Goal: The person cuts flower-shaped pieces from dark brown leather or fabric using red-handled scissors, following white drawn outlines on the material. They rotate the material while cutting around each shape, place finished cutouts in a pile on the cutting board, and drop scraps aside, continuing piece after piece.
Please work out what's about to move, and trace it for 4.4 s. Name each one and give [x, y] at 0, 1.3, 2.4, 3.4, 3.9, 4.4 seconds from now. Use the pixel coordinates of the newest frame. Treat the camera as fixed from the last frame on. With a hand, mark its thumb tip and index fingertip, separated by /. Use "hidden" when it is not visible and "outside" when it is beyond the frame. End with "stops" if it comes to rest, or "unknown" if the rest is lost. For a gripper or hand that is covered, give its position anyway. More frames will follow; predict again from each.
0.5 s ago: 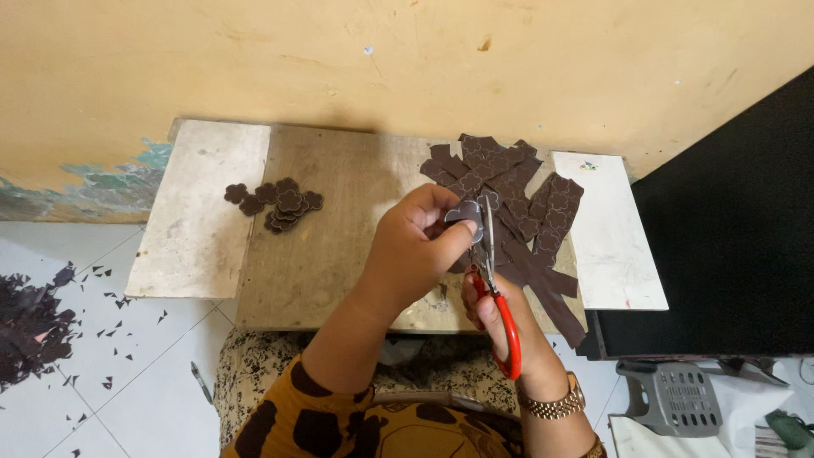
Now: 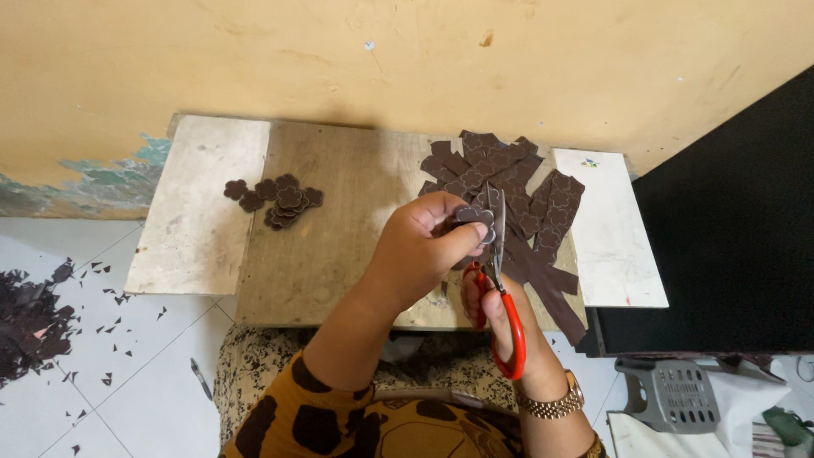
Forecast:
red-handled scissors: [495, 280] [494, 262] [499, 276] [498, 276] [524, 285] [519, 281]
brown leather flower cutout: [473, 225] [448, 208] hidden hidden hidden hidden
left hand: [478, 229]/[477, 226] [450, 214]/[454, 205] [323, 213]/[244, 171] [375, 242]/[328, 199] [418, 239]/[405, 214] [414, 245]/[412, 238]
right hand: [497, 296]/[473, 308] [479, 268]/[471, 280] [478, 280]/[474, 300] [477, 277]/[471, 297] [509, 281]/[495, 300] [503, 273]/[489, 295]

